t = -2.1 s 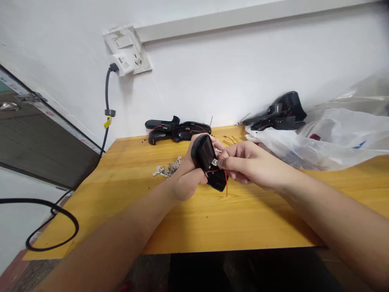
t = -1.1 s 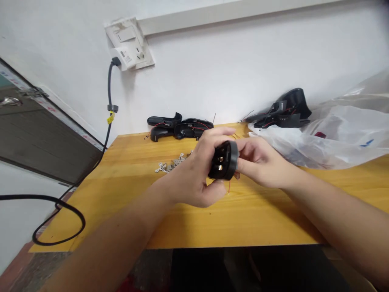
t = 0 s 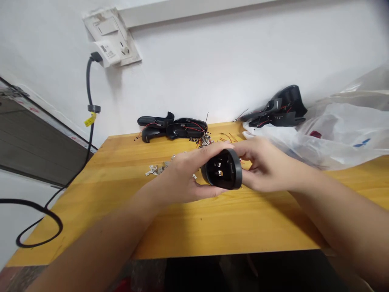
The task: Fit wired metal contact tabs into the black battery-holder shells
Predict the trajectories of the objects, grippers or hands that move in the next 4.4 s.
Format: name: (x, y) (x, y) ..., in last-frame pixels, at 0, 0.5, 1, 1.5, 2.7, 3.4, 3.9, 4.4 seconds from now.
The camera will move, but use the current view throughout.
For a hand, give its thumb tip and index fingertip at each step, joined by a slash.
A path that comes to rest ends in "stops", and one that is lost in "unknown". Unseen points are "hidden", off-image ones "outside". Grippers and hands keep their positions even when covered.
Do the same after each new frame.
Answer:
black battery-holder shell: (222, 170) (222, 169) (211, 164) (209, 162) hidden hidden hidden hidden
black battery-holder shell: (182, 131) (182, 131) (182, 131) (182, 131) (182, 131) (179, 131) (173, 125) (176, 143)
left hand: (224, 193)/(235, 148) (221, 192)/(235, 145) (230, 209)/(224, 141) (230, 200)/(237, 147) (204, 151)/(202, 136) (172, 134)/(163, 123) (157, 124)/(156, 117) (165, 129)/(156, 120)
right hand: (229, 172)/(228, 175) (220, 167)/(225, 151) (218, 168)/(213, 161) (212, 166)/(216, 153) unknown

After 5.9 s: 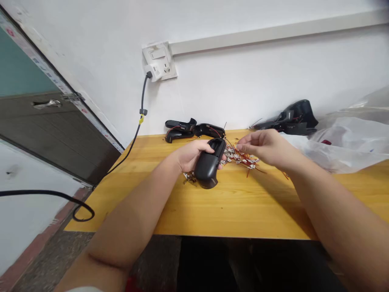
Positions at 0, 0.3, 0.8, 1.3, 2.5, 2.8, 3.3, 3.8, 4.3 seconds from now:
black battery-holder shell: (210, 163) (224, 172) (227, 169) (230, 174) (206, 162) (216, 164) (220, 161) (220, 161) (222, 170)
small metal contact plate: (236, 147) (229, 146) (227, 148) (229, 150) hidden hidden hidden hidden hidden
metal contact tab with red wire: hidden hidden hidden hidden (230, 162) (232, 158) (227, 158) (229, 156) (241, 136)
left hand: (215, 154)/(221, 149) (229, 164)/(232, 154) (231, 159)/(230, 153) (226, 151)/(224, 159) (205, 134)/(208, 141) (215, 142)/(213, 142) (207, 155)/(215, 140) (208, 155)/(214, 141) (236, 151)/(223, 151)
right hand: (235, 150)/(238, 149) (233, 149)/(231, 147) (233, 151)/(228, 151) (231, 151)/(232, 157) (232, 164)/(234, 166) (236, 161)/(238, 163) (227, 163)/(233, 170) (227, 157)/(232, 164) (247, 136)/(240, 141)

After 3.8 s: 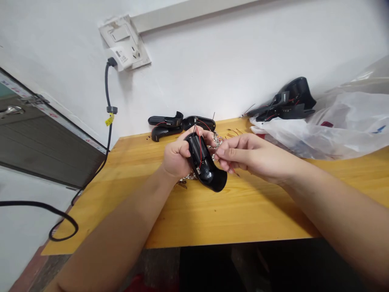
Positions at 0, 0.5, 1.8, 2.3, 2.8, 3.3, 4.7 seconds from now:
black battery-holder shell: (205, 162) (208, 174) (210, 166) (212, 169) (210, 162) (218, 152) (235, 177)
metal contact tab with red wire: (216, 155) (227, 130) (213, 160) (215, 164) (218, 167) (219, 148) (231, 164)
left hand: (192, 156)/(199, 138) (224, 147)/(211, 149) (205, 126)/(205, 141) (219, 145)/(207, 147) (243, 186)/(217, 153) (227, 180)/(228, 141) (236, 192)/(253, 152)
right hand: (214, 156)/(221, 164) (234, 130)/(227, 136) (213, 163)/(220, 169) (215, 169)/(220, 169) (220, 171)/(222, 173) (223, 159)/(234, 169) (239, 172)/(245, 180)

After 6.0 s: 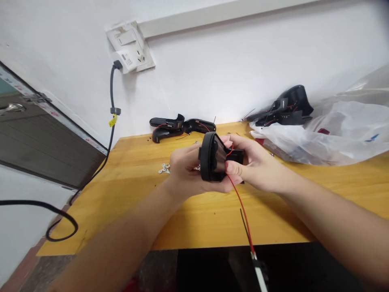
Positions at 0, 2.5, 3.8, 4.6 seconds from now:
black battery-holder shell: (167, 122) (202, 119) (190, 146) (195, 149)
left hand: (238, 181)/(232, 147) (206, 147)/(199, 116) (187, 133)/(201, 133) (193, 136)/(206, 138)
right hand: (220, 171)/(228, 157) (212, 110)/(222, 121) (226, 157)/(232, 162) (232, 158)/(230, 163)

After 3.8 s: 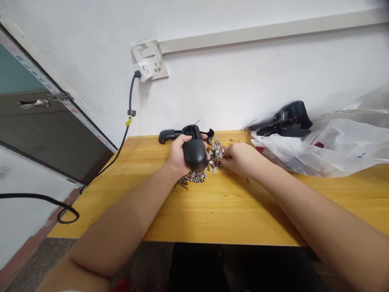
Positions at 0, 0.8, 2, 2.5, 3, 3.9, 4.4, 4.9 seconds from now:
black battery-holder shell: (194, 148) (198, 152) (203, 151) (200, 147) (196, 145) (211, 169) (213, 171) (213, 174)
small metal contact plate: hidden (227, 161) (214, 148) (215, 144) (219, 144) (215, 141) (215, 144) (216, 151)
left hand: (192, 137)/(205, 137) (198, 139)/(210, 142) (215, 144)/(214, 139) (212, 140)/(210, 136) (213, 143)/(209, 137) (222, 147)/(228, 155) (222, 152)/(224, 155) (216, 144)/(210, 161)
right hand: (226, 161)/(232, 166) (232, 162)/(230, 167) (222, 153)/(213, 145) (223, 149)/(215, 145) (224, 149)/(220, 149) (220, 143)/(218, 143) (219, 148)/(218, 147) (217, 156)/(219, 152)

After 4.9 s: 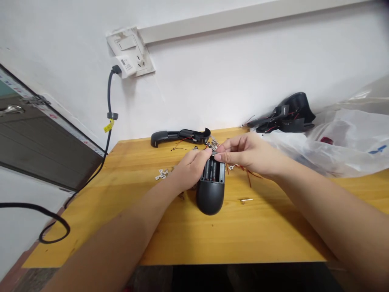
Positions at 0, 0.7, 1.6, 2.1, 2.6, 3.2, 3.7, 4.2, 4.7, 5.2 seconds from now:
black battery-holder shell: (211, 184) (215, 188) (211, 191) (195, 178) (199, 178) (205, 180) (205, 177) (204, 172) (203, 167) (201, 157)
metal contact tab with red wire: hidden hidden hidden hidden (244, 169) (228, 161) (226, 154) (217, 160) (213, 161) (214, 158)
left hand: (213, 148)/(207, 168) (209, 158)/(199, 169) (208, 161)/(197, 169) (195, 144)/(201, 156) (205, 164)/(206, 156) (201, 162)/(214, 155) (213, 168)/(213, 155) (215, 156)/(210, 151) (214, 158)/(207, 149) (201, 159)/(202, 143)
right hand: (214, 162)/(217, 156) (219, 163)/(224, 162) (220, 167)/(227, 167) (233, 162)/(251, 167) (246, 173)/(259, 175) (233, 164)/(236, 167) (228, 158)/(229, 159) (220, 163)/(223, 170) (214, 163)/(221, 171) (216, 161)/(217, 174)

